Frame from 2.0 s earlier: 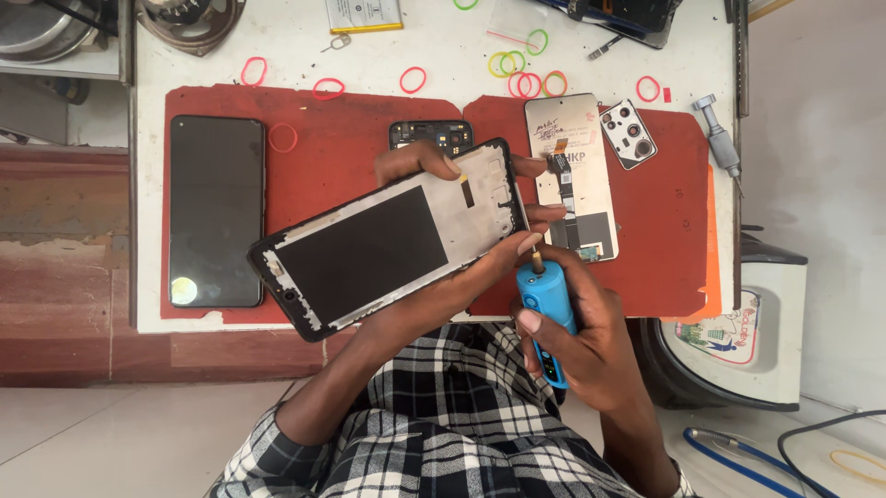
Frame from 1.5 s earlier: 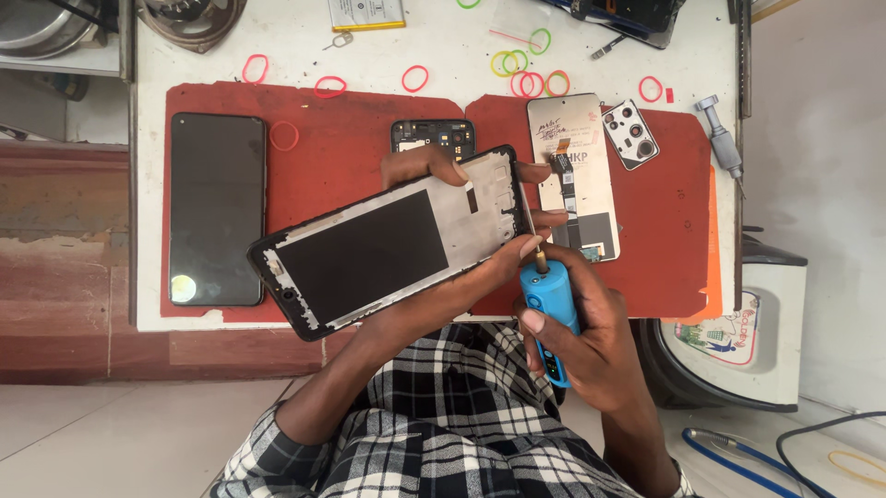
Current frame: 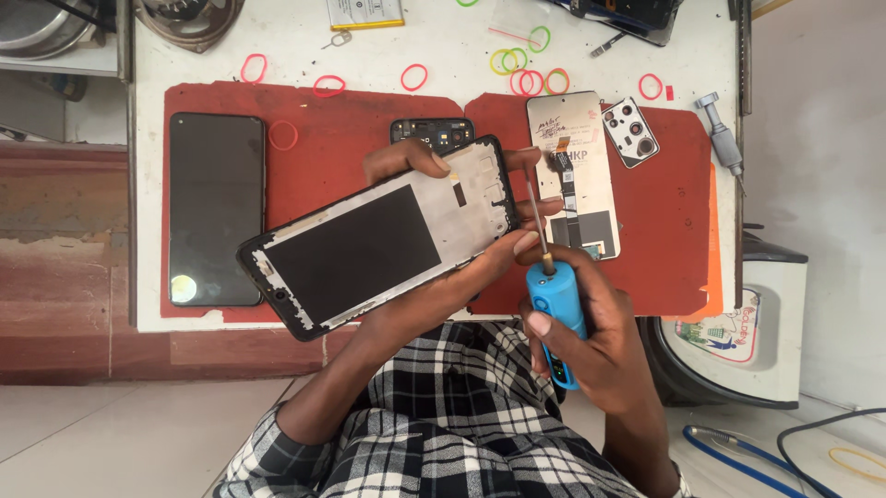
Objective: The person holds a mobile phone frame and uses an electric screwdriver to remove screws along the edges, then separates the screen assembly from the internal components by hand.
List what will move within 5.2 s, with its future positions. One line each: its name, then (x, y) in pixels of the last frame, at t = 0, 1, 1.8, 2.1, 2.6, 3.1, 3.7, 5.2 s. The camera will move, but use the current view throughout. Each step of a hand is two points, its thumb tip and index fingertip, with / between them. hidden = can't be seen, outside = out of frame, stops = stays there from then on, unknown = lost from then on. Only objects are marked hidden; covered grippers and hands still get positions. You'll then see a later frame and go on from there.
black and silver phone frame: (381, 239) (381, 239) (380, 236) (380, 235) (382, 237) (385, 219) (408, 211) (416, 204)
blue electric screwdriver: (558, 310) (560, 313) (570, 325) (574, 324) (573, 321) (564, 305) (626, 290) (550, 331)
left hand: (513, 243)/(523, 167) (518, 237)/(532, 190) (520, 226)/(530, 176) (515, 228)/(527, 174) (508, 237)/(515, 197) (518, 215)/(526, 162) (496, 231)/(491, 179) (508, 209)/(501, 174)
right hand: (532, 313)/(528, 257) (535, 318)/(529, 264) (543, 332)/(531, 279) (548, 334)/(532, 280) (547, 331)/(532, 278) (534, 312)/(528, 257) (615, 289)/(612, 223) (533, 318)/(520, 275)

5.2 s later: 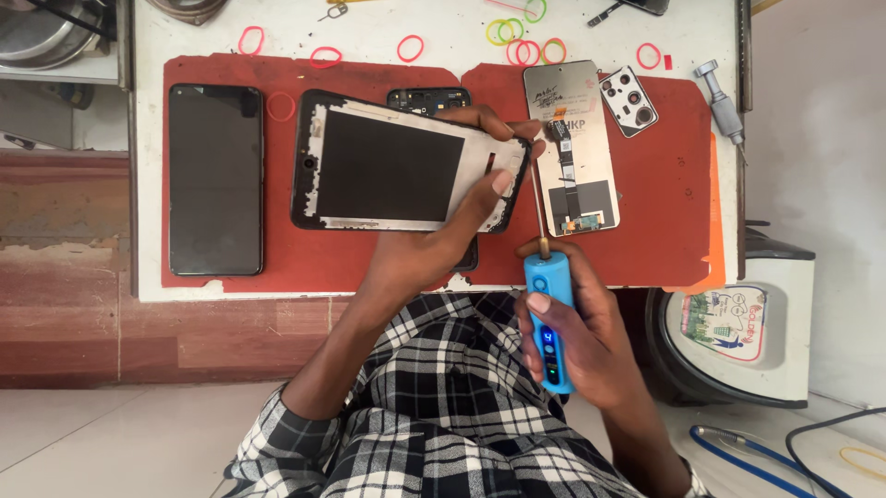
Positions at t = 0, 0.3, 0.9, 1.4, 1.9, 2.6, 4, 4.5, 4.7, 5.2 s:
black and silver phone frame: (413, 170) (405, 173) (391, 149) (389, 182) (382, 193) (384, 200) (393, 173) (398, 164) (402, 163) (411, 157)
blue electric screwdriver: (551, 307) (544, 303) (618, 289) (539, 296) (519, 289) (498, 296) (584, 293) (584, 303) (585, 301) (595, 302)
left hand: (506, 174)/(500, 137) (508, 182)/(491, 141) (474, 198)/(481, 150) (506, 185)/(472, 133) (499, 201)/(483, 173) (497, 188)/(485, 171) (497, 195)/(492, 137) (490, 201)/(500, 140) (488, 208)/(501, 149) (473, 185)/(506, 169)
right hand: (533, 293)/(520, 252) (527, 291)/(515, 248) (601, 278)/(598, 233) (521, 294)/(511, 241) (501, 281)/(494, 234) (485, 289)/(483, 238) (555, 304)/(552, 252) (558, 311)/(556, 266) (558, 316)/(557, 271) (573, 326)/(572, 273)

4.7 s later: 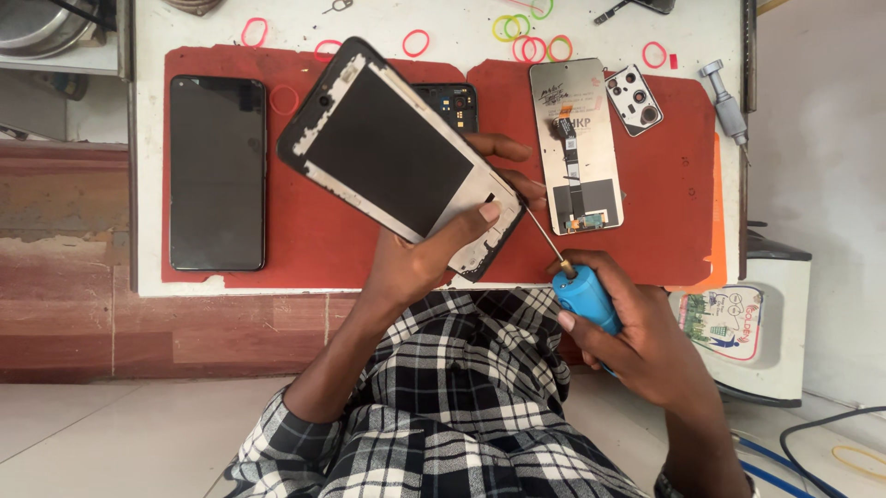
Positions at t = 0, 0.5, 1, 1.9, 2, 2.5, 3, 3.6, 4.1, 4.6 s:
black and silver phone frame: (404, 162) (413, 156) (415, 156) (386, 194) (387, 195) (390, 201) (396, 210) (391, 219) (385, 214) (386, 211)
blue electric screwdriver: (587, 302) (597, 303) (609, 310) (530, 297) (531, 297) (525, 297) (515, 298) (534, 292) (529, 290) (524, 289)
left hand: (491, 209)/(505, 149) (476, 186)/(510, 168) (473, 190)/(508, 174) (509, 190)/(468, 135) (508, 189)/(467, 133) (489, 228)/(507, 188) (508, 225)/(509, 187) (511, 195)/(470, 148) (514, 202)/(488, 153) (480, 222)/(500, 186)
right hand: (559, 317)/(559, 271) (575, 327)/(573, 273) (585, 333)/(585, 279) (510, 292)/(503, 243) (510, 293)/(503, 243) (508, 290)/(501, 244) (500, 288)/(493, 244) (512, 293)/(506, 245) (511, 285)/(503, 240) (504, 286)/(503, 240)

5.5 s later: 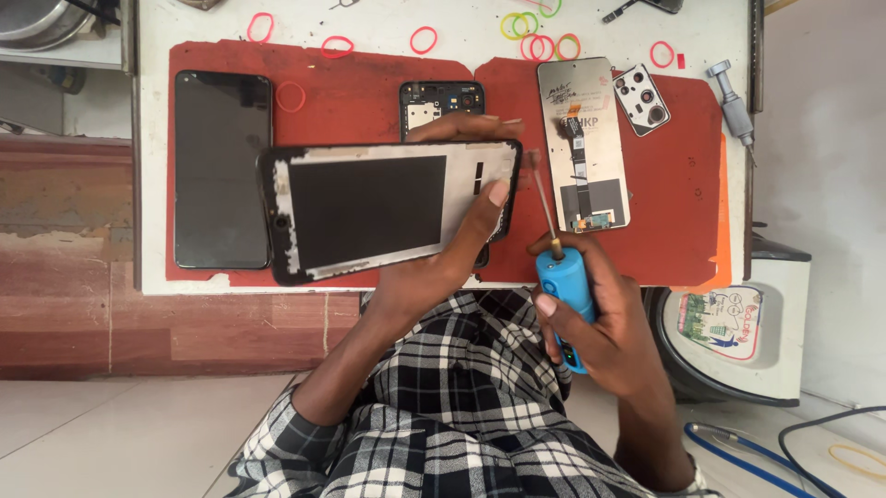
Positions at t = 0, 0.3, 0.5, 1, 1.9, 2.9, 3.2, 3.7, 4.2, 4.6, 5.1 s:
black and silver phone frame: (395, 206) (402, 211) (405, 218) (421, 223) (394, 194) (406, 207) (396, 194) (397, 198) (403, 207) (403, 205) (398, 199)
blue electric screwdriver: (566, 295) (570, 295) (568, 295) (573, 293) (596, 289) (580, 291) (575, 289) (575, 294) (568, 292) stops
left hand: (502, 188)/(486, 131) (504, 189)/(491, 137) (507, 191)/(506, 141) (508, 192)/(515, 136) (503, 193)/(499, 123) (512, 190)/(523, 147) (504, 192)/(508, 145) stops
right hand: (539, 294)/(534, 252) (543, 299)/(538, 256) (541, 300)/(538, 257) (546, 294)/(543, 252) (569, 301)/(567, 245) (552, 296)/(551, 249) (548, 295)/(549, 245) (548, 301)/(545, 254) (538, 296)/(538, 254) stops

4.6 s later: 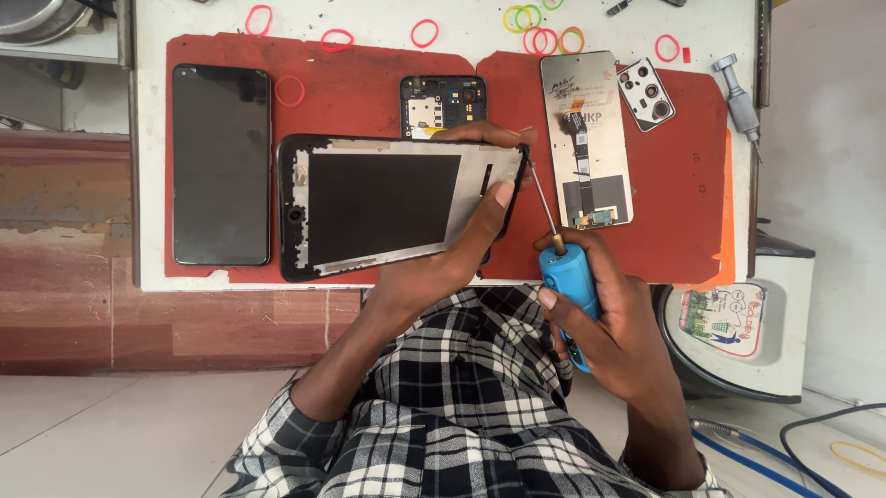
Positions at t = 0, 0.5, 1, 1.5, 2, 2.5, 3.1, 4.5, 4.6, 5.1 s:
black and silver phone frame: (404, 203) (400, 197) (396, 192) (396, 188) (388, 174) (401, 176) (398, 162) (419, 163) stops
blue electric screwdriver: (570, 289) (570, 289) (570, 290) (574, 292) (618, 273) (619, 269) (649, 256) (618, 277) stops
left hand: (507, 184)/(511, 148) (504, 187)/(512, 146) (503, 189)/(509, 145) (507, 192)/(509, 148) (487, 178)/(487, 132) (502, 184)/(507, 156) (493, 187)/(499, 144) (510, 202)/(521, 164) (514, 203)/(523, 169) (515, 201)/(524, 177)
right hand: (543, 291)/(540, 251) (542, 294)/(541, 248) (540, 293)/(541, 249) (544, 297)/(545, 254) (586, 285)/(600, 227) (592, 281)/(604, 219) (615, 260)/(642, 201) (592, 288)/(605, 229) stops

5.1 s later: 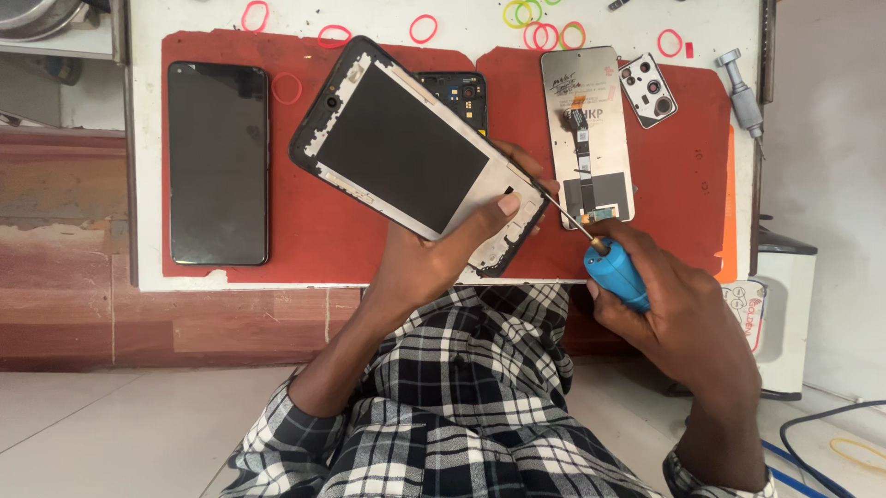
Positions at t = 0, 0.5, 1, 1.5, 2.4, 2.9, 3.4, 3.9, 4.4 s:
black and silver phone frame: (419, 160) (427, 162) (423, 163) (419, 160) (435, 164) (439, 164) stops
blue electric screwdriver: (615, 274) (613, 273) (636, 273) (627, 280) (616, 284) (611, 282) (602, 277) (619, 285) (618, 292)
left hand: (517, 200)/(526, 176) (513, 212)/(523, 182) (516, 199)/(534, 162) (515, 195)/(532, 162) (517, 216)/(530, 194) (518, 216)/(535, 190) (523, 223)/(535, 194) (511, 234)/(520, 215) (514, 230)/(521, 214)
right hand: (592, 290)/(606, 224) (591, 290)/(602, 223) (604, 282)/(624, 220) (602, 290)/(617, 227) (591, 298)/(605, 235) (588, 296)/(598, 233) (579, 290)/(591, 229) (594, 300)/(604, 236) (592, 309)/(605, 250)

